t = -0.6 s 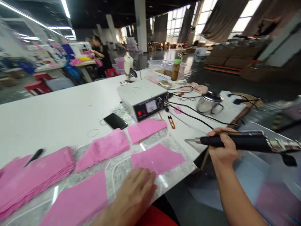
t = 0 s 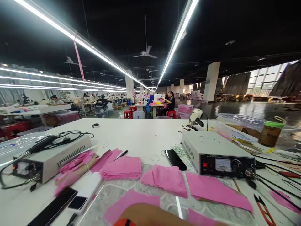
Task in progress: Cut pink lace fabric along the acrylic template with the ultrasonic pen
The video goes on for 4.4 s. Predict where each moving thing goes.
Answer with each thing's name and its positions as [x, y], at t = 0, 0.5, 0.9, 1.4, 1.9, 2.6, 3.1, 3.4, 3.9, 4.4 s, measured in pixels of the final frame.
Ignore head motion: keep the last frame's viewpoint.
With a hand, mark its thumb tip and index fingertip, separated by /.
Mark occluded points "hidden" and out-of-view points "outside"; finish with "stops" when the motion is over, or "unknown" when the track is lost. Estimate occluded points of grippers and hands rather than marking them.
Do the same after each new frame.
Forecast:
lined pink lace panel: [177, 213] [148, 201] [144, 201] [137, 213] [137, 213] [125, 151] [126, 161] stops
lined pink lace panel: [132, 201] [132, 201] [132, 201] [143, 224] [141, 222] [128, 153] [128, 165] hidden hidden hidden

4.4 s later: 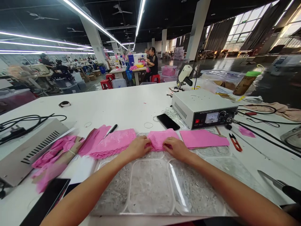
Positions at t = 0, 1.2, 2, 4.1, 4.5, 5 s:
sheer pink lace piece: [161, 139] [153, 146] [163, 172] [151, 178] stops
sheer pink lace piece: hidden hidden hidden [162, 141] [161, 141] [156, 142]
left hand: [152, 147]/[150, 146] [140, 155]/[142, 159] [136, 169]/[138, 174] unknown
right hand: [164, 146]/[164, 148] [165, 158]/[167, 162] [156, 142]/[154, 144] [145, 145]/[147, 148] [147, 143]/[154, 147] [157, 131]/[159, 134]

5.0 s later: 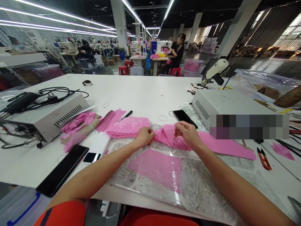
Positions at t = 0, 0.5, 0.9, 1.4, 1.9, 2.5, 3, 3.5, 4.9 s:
sheer pink lace piece: [169, 135] [188, 132] [219, 138] [223, 177] [224, 179] [224, 179] [224, 179] [224, 179] hidden
plain pink fabric piece: hidden hidden hidden hidden [220, 141] [222, 141] [232, 144] [233, 181] [245, 182]
plain pink fabric piece: [226, 146] [226, 146] [226, 146] [226, 146] [221, 140] [221, 140] [230, 142] [229, 179] [235, 179]
left hand: [158, 133]/[155, 132] [180, 141]/[172, 134] [192, 143]/[192, 143] [199, 183]/[199, 185] [212, 144]/[209, 139] [213, 142]/[210, 139] [215, 144]/[209, 144] [205, 179]/[204, 182] [199, 184]/[202, 188]
right hand: [175, 124]/[176, 128] [200, 117]/[200, 120] [257, 136]/[256, 138] [269, 198]/[266, 200] [235, 144]/[232, 144] [231, 143]/[227, 143] [243, 156]/[239, 155] [258, 200]/[247, 196] [214, 190]/[211, 194]

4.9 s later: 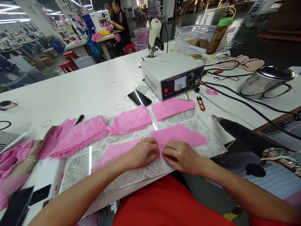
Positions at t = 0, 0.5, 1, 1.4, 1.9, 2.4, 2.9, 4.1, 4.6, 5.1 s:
plain pink fabric piece: [179, 137] [179, 138] [168, 145] [168, 145] [168, 145] [168, 145] [168, 145] [168, 145] [168, 145] [175, 138]
plain pink fabric piece: [179, 136] [179, 136] [171, 137] [168, 139] [115, 152] [133, 158] [135, 157] [131, 159] [129, 157] [122, 158]
left hand: [157, 155]/[158, 158] [155, 154]/[157, 159] [153, 151]/[154, 154] [155, 151]/[153, 153] [107, 142]/[117, 153] [113, 158]/[116, 157] [110, 162]/[119, 151] [102, 158]/[113, 151] [103, 163]/[113, 156] [155, 148]/[164, 141]
right hand: [166, 154]/[165, 158] [166, 153]/[166, 158] [181, 143]/[178, 144] [182, 129]/[175, 128] [109, 164]/[100, 172] [149, 152]/[148, 153] [145, 144]/[146, 147] [143, 165]/[139, 167] [145, 164]/[141, 167] [205, 138]/[200, 135]

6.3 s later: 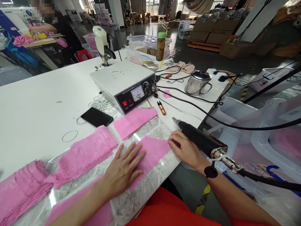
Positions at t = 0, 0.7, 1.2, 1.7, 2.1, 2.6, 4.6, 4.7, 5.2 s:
black ultrasonic pen: [198, 137] [198, 137] [198, 137] [198, 137] [209, 134] [247, 140] [201, 153] [195, 158] [177, 174]
left hand: [142, 168]/[146, 152] [147, 163]/[155, 151] [147, 163]/[155, 150] [153, 162]/[160, 148] [156, 158]/[161, 145] [156, 158]/[161, 145] [131, 181]/[140, 172] [132, 180]/[140, 170] [134, 175]/[139, 165]
right hand: [170, 140]/[170, 146] [173, 139]/[170, 140] [178, 140]/[169, 140] unknown

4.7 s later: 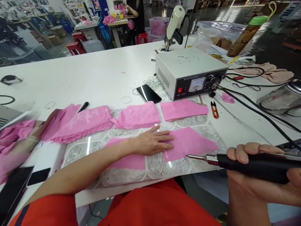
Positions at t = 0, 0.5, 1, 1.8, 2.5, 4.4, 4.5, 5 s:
black ultrasonic pen: [261, 166] [230, 168] [224, 167] [219, 168] [218, 167] [202, 166] [196, 167] [172, 170]
left hand: [165, 151]/[173, 148] [167, 148]/[172, 144] [168, 147]/[172, 141] [170, 143]/[172, 138] [171, 146]/[172, 138] [148, 158]/[153, 153] [136, 166]/[144, 161] [131, 179]/[139, 161]
right hand: [290, 169]/[264, 151] [251, 171]/[227, 152] [243, 171]/[218, 151] [236, 173]/[212, 152] [236, 173]/[212, 152] [225, 168]/[207, 156] [217, 170]/[200, 156] [187, 172]/[172, 158]

